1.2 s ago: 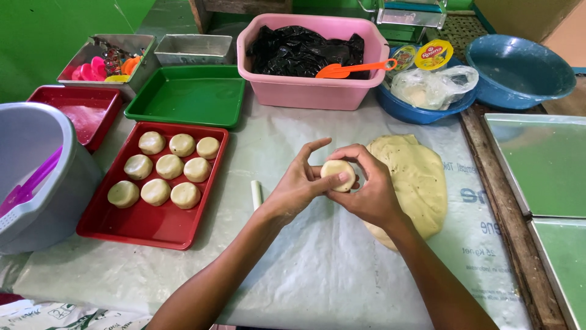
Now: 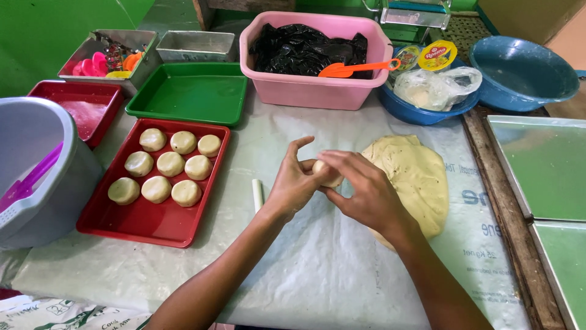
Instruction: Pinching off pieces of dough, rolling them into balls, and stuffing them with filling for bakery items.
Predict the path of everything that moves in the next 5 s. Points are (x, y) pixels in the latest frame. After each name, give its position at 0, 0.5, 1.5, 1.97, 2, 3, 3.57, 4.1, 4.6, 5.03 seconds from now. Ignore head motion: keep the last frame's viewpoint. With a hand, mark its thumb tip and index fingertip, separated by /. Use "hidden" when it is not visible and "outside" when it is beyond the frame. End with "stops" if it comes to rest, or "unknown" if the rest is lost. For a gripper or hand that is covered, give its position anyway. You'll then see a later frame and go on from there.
small round dough ball: (328, 173) (331, 172) (338, 165) (307, 187) (311, 188) (295, 189) (346, 195) (322, 168) (328, 169) (328, 163)
left hand: (330, 167)/(310, 142) (340, 179)/(314, 140) (338, 165)/(331, 139) (272, 136)/(318, 129) (274, 138)/(320, 131) (233, 139)/(266, 117) (346, 190)/(348, 159) (328, 172)/(313, 132) (340, 167)/(327, 149) (342, 169)/(341, 170)
right hand: (323, 184)/(317, 157) (327, 184)/(320, 154) (328, 178)/(330, 144) (299, 203)/(304, 154) (304, 202)/(308, 152) (300, 215)/(296, 159) (382, 158)/(357, 129) (314, 190)/(320, 154) (321, 182)/(321, 152) (329, 176)/(324, 150)

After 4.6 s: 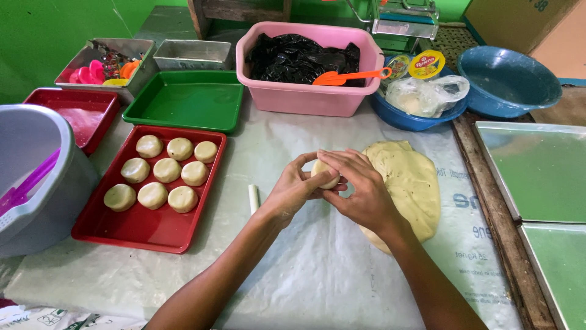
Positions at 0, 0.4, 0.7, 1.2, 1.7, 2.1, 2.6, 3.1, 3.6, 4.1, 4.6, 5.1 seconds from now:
left hand: (337, 171)/(324, 154) (339, 174)/(338, 174) (348, 190)/(338, 184) (347, 199)/(341, 189) (351, 196)/(340, 185) (352, 196)/(340, 184) (353, 196)/(342, 180) (350, 195)/(339, 182) (350, 196)/(339, 183) (347, 195)/(337, 183) (351, 192)/(339, 179) (322, 168)/(313, 151)
right hand: (318, 187)/(318, 157) (326, 181)/(321, 155) (319, 186)/(314, 168) (313, 186)/(305, 173) (317, 183)/(310, 170) (322, 182)/(309, 161) (325, 184)/(315, 156) (315, 189)/(310, 162) (310, 191)/(306, 170) (316, 186)/(308, 165) (322, 182)/(310, 160) (314, 201)/(317, 153)

